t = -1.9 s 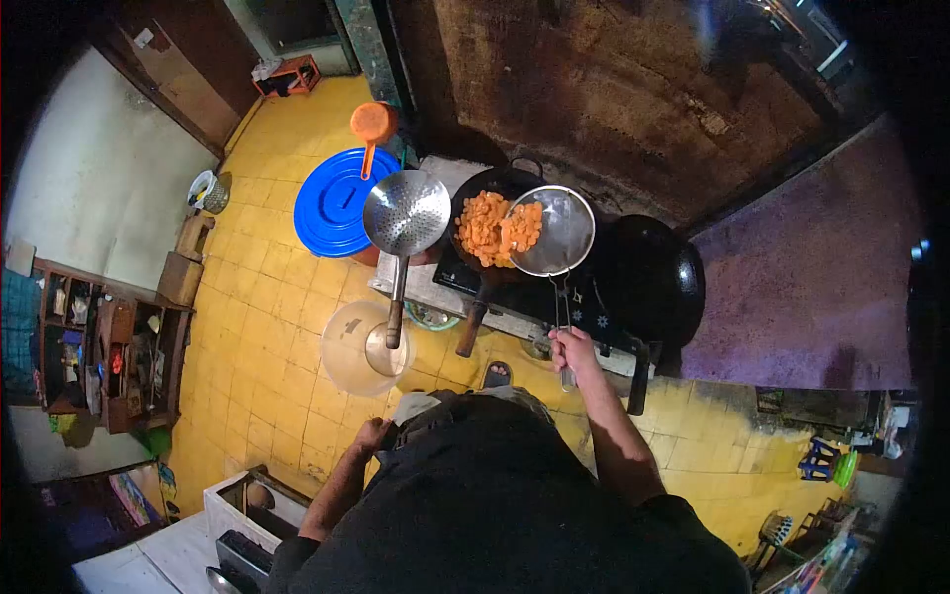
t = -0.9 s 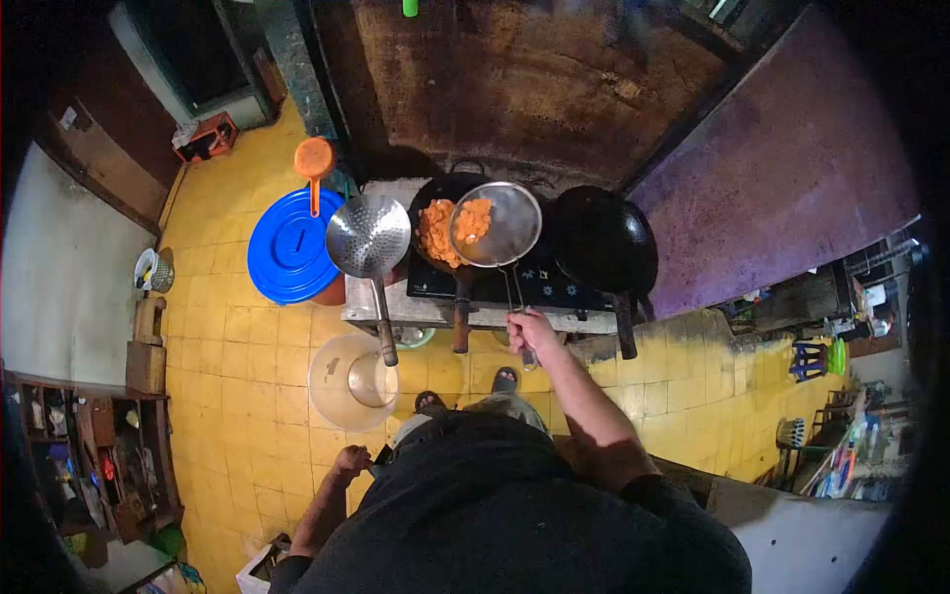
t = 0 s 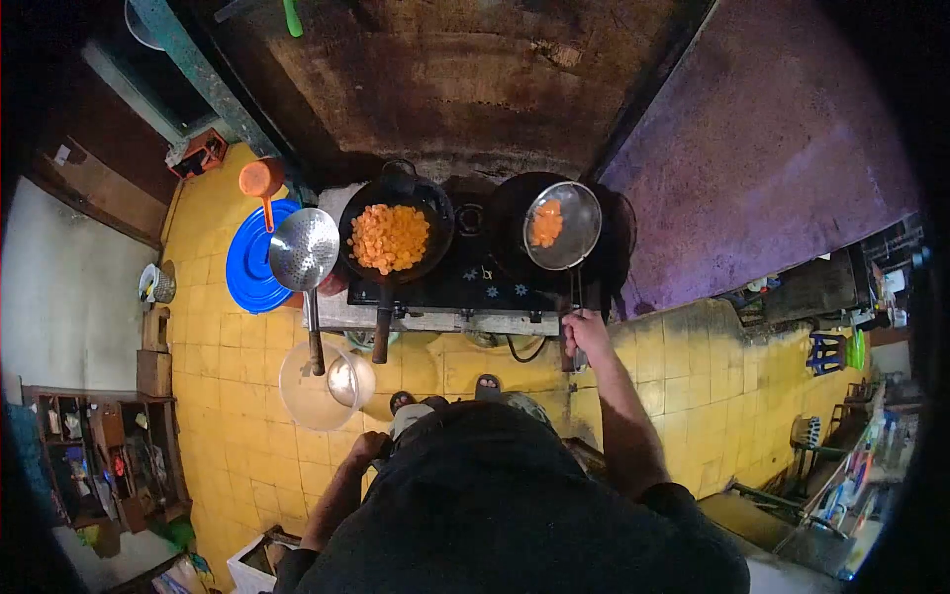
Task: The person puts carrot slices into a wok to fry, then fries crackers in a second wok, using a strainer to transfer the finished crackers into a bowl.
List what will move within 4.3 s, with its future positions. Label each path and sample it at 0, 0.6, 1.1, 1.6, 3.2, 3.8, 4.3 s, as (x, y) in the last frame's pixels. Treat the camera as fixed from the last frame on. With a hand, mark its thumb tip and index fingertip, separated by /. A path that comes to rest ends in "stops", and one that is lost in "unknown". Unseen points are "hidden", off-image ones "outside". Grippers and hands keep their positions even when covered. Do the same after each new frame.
wire mesh strainer: (563, 226) (593, 222) (537, 227) (546, 228) (562, 227) (566, 225) (542, 222)
batch of orange crackers: (546, 224) (528, 241) (528, 241) (528, 242) (517, 240) (533, 232) (480, 227)
left hand: (385, 444)/(384, 442) (386, 447)/(386, 455) (358, 455)/(355, 455) (353, 450)/(351, 448) (346, 423)/(351, 429) (303, 366)/(303, 367) (315, 342)/(324, 350)
right hand: (565, 318)/(565, 324) (594, 316)/(597, 320) (558, 329)/(561, 332) (569, 327)/(572, 332) (586, 321)/(587, 326) (586, 318)/(590, 319) (549, 309)/(543, 310)

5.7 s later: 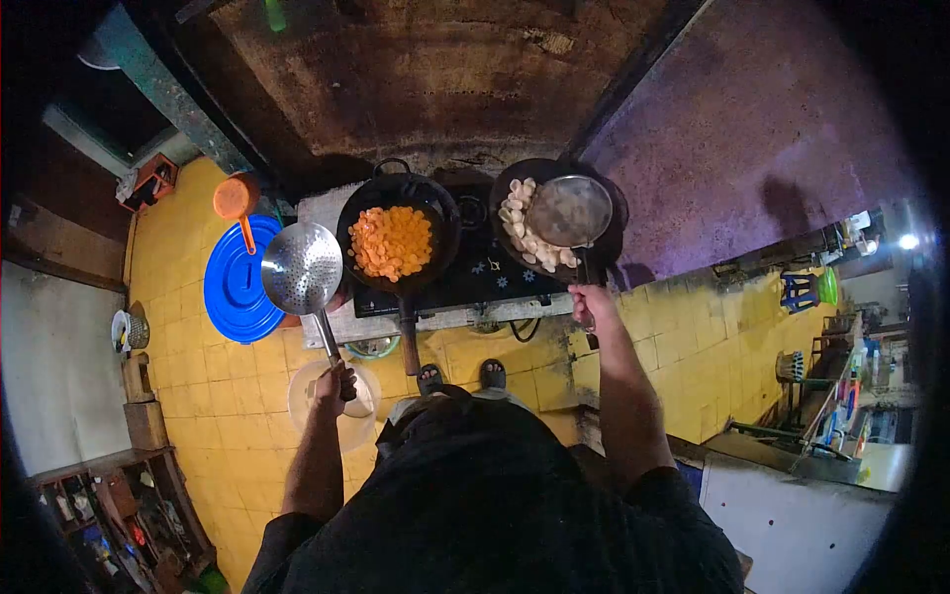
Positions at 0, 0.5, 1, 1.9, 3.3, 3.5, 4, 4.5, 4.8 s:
wire mesh strainer: (570, 212) (606, 209) (588, 214) (598, 206) (620, 207) (607, 202) (609, 191) (606, 233) (577, 237)
perforated steel skimmer: (301, 269) (301, 269) (301, 268) (287, 256) (528, 175) (522, 186) (546, 217) (552, 191) (549, 166)
batch of orange crackers: (527, 230) (527, 230) (537, 224) (565, 223) (594, 218) (592, 218) (583, 227) (584, 194) (582, 168)
left hand: (341, 361)/(347, 370) (339, 357)/(343, 369) (335, 358)/(338, 365) (340, 361)/(338, 368) (503, 267)/(486, 254) (518, 280)/(506, 278) (531, 292)/(526, 300) (525, 292)/(517, 289) (524, 272)/(515, 265)
right hand: (575, 287)/(576, 291) (604, 301)/(604, 307) (591, 299)/(590, 302) (610, 300)/(612, 304) (619, 294)/(619, 296) (608, 288)/(609, 290) (640, 294)/(642, 295) (616, 307)/(616, 314) (603, 304)/(603, 314)

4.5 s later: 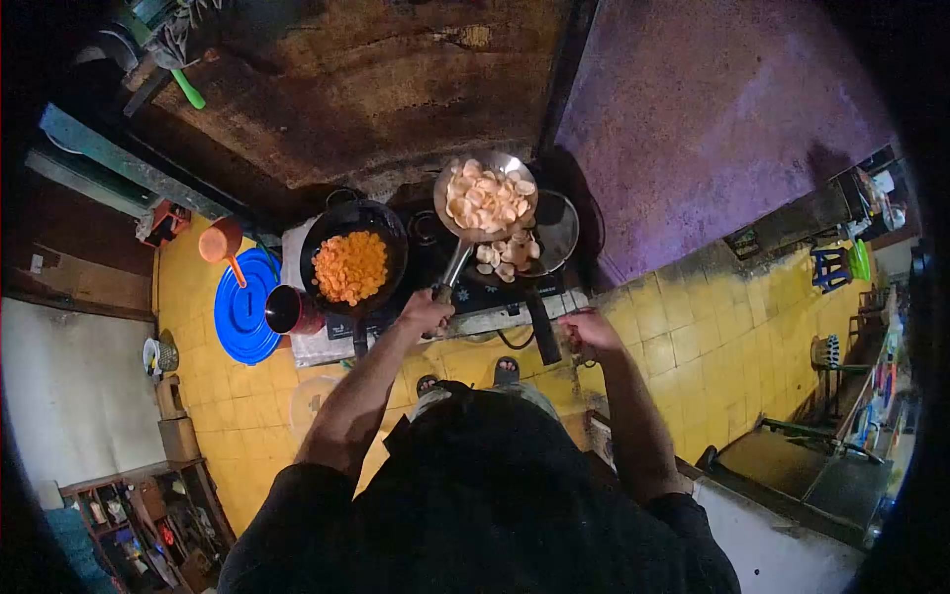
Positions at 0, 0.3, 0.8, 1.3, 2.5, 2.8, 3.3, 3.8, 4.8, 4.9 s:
wire mesh strainer: (546, 233) (507, 243) (546, 212) (528, 170) (504, 230) (537, 210) (500, 150) (476, 155) (546, 153) (539, 162)
perforated steel skimmer: (485, 196) (472, 171) (454, 177) (475, 207) (471, 170) (461, 177) (461, 190) (461, 186) (467, 181) (467, 181)
batch of orange crackers: (488, 198) (474, 170) (458, 177) (480, 201) (471, 168) (463, 176) (465, 194) (466, 189) (471, 182) (471, 182)
left hand: (451, 311)/(444, 307) (436, 292)/(429, 285) (430, 295)/(422, 290) (442, 315)/(432, 312) (435, 292)/(428, 288) (432, 300)/(424, 296) (431, 303)/(422, 301) (430, 299)/(420, 299) (425, 316)/(416, 310) (424, 316)/(416, 308)
right hand: (565, 317)/(565, 325) (546, 315)/(545, 326) (566, 320)/(563, 326) (564, 309)/(565, 313) (524, 311)/(516, 318) (547, 316)/(547, 319) (573, 291)/(577, 295) (582, 296)/(586, 296) (594, 291)/(596, 299) (592, 296)/(595, 303)

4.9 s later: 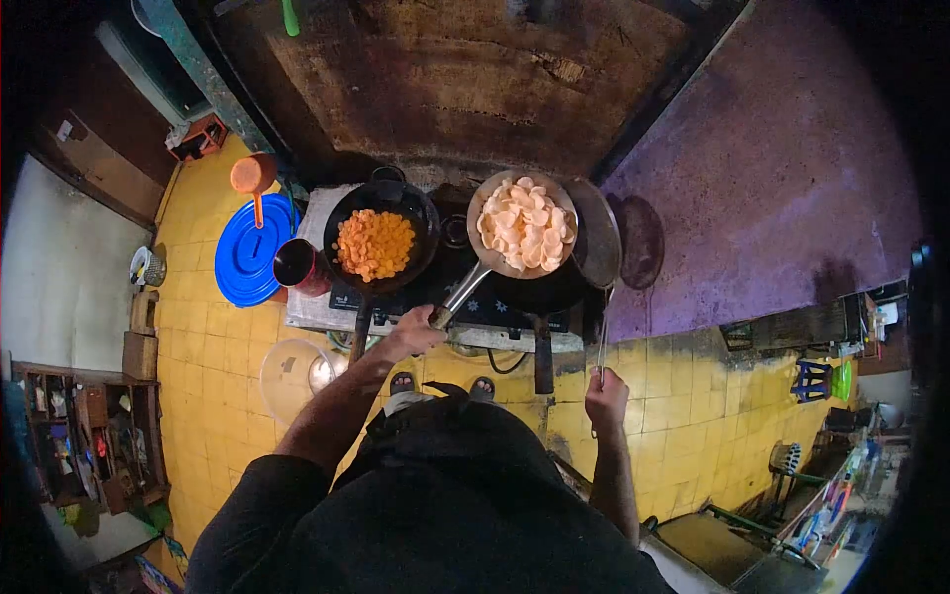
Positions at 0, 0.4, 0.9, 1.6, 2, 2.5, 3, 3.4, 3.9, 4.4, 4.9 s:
wire mesh strainer: (594, 233) (591, 244) (604, 242) (591, 248) (382, 223) (343, 233) (331, 229) (328, 218) (397, 201) (385, 227) (379, 233)
perforated steel skimmer: (522, 224) (516, 231) (512, 236) (485, 224) (315, 216) (278, 242) (282, 245) (281, 253) stops
batch of orange crackers: (524, 224) (518, 232) (514, 237) (485, 225) (315, 215) (277, 241) (283, 243) (281, 253) stops
left hand: (441, 336)/(436, 326) (453, 330)/(445, 324) (453, 333)/(446, 331) (402, 339)/(403, 333) (282, 338)/(280, 335) (266, 343)/(265, 341) (274, 346)/(273, 342) (276, 348)/(277, 353) (274, 371)/(278, 371) (278, 384)/(280, 383) (281, 439)/(278, 434)
right hand: (597, 369)/(597, 375) (592, 373)/(593, 379) (594, 374)/(589, 373) (569, 365)/(561, 367) (409, 344)/(407, 351) (382, 338)/(383, 345) (362, 331)/(364, 334) (359, 309)/(357, 312) (444, 299)/(450, 305) (416, 317)/(412, 321) (406, 320)/(401, 325)

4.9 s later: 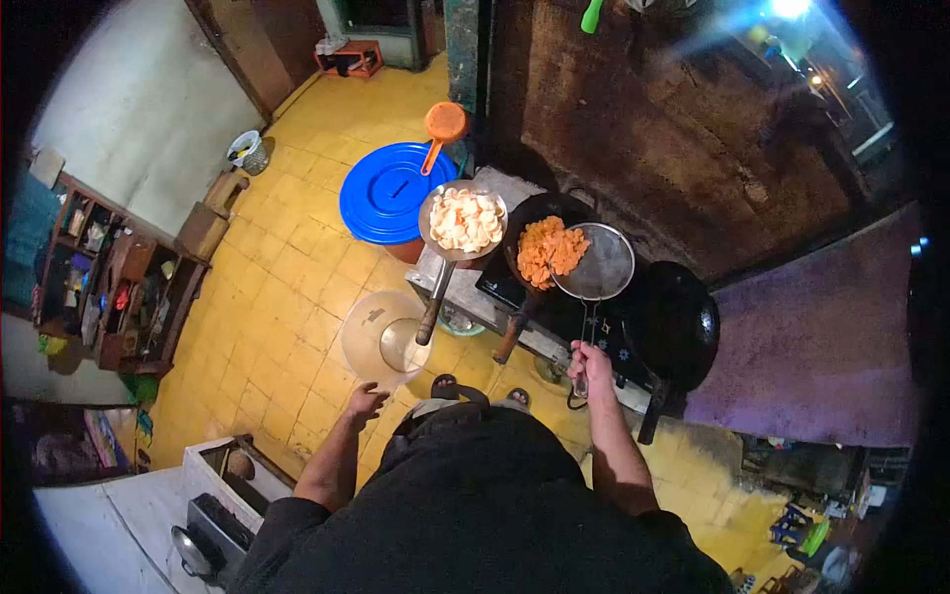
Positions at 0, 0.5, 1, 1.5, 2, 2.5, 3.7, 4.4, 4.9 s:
wire mesh strainer: (592, 261) (595, 264) (599, 227) (587, 259) (589, 269) (686, 295) (677, 317) (703, 331) (697, 332)
batch of orange crackers: (567, 248) (567, 244) (581, 211) (568, 249) (580, 262) (691, 285) (658, 330) (694, 339) (700, 347)
left hand: (388, 393)/(378, 385) (356, 400)/(347, 393) (410, 357)/(409, 371) outside outside outside outside (447, 448)/(430, 439) (432, 463)/(437, 456)
right hand: (582, 342)/(576, 344) (568, 350)/(560, 351) (585, 348)/(575, 349) (585, 353)/(578, 356) (583, 364)/(577, 367) (668, 402)/(660, 402) (657, 414)/(652, 417) (684, 410)/(679, 416) (675, 419)/(674, 420)

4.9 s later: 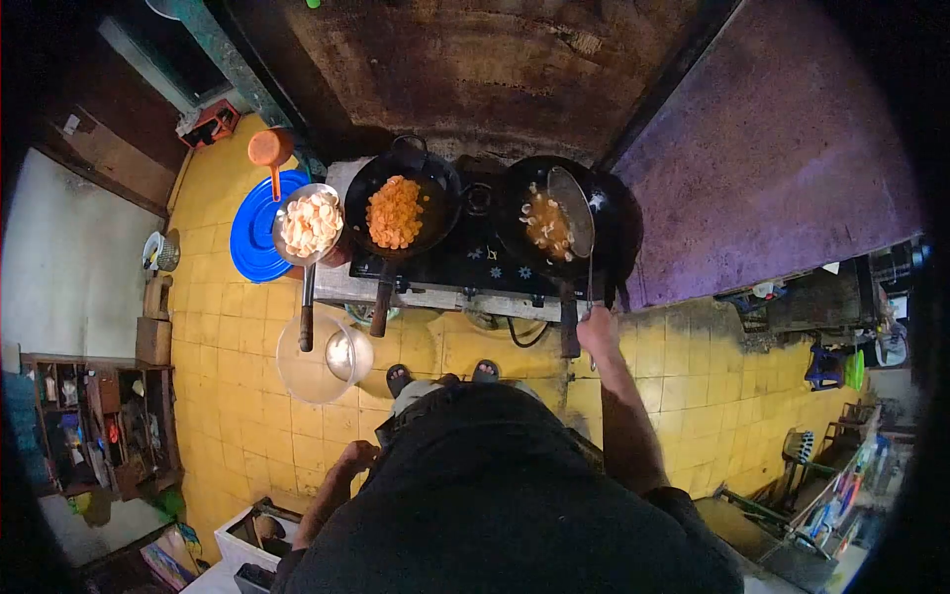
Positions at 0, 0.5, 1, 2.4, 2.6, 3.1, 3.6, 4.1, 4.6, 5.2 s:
wire mesh strainer: (570, 212) (577, 213) (582, 213) (592, 191) (573, 190) (596, 200) (621, 207) (578, 222) (571, 199) (575, 208)
left hand: (376, 455)/(379, 447) (392, 422)/(392, 424) (386, 443)/(388, 446) (394, 438)/(393, 441) (391, 437)/(392, 439) (387, 437)/(389, 437) (392, 422)/(395, 422) (395, 445)/(394, 431) (394, 441)/(394, 437) (391, 433)/(393, 438)
right hand: (591, 316)/(593, 318) (596, 312)/(594, 319) (610, 307)/(608, 314) (594, 291)/(591, 297) (585, 282)/(583, 288) (618, 302)/(618, 306) (609, 310)/(606, 315) (582, 298)/(576, 305) (589, 324)/(595, 327) (593, 309)/(590, 314)

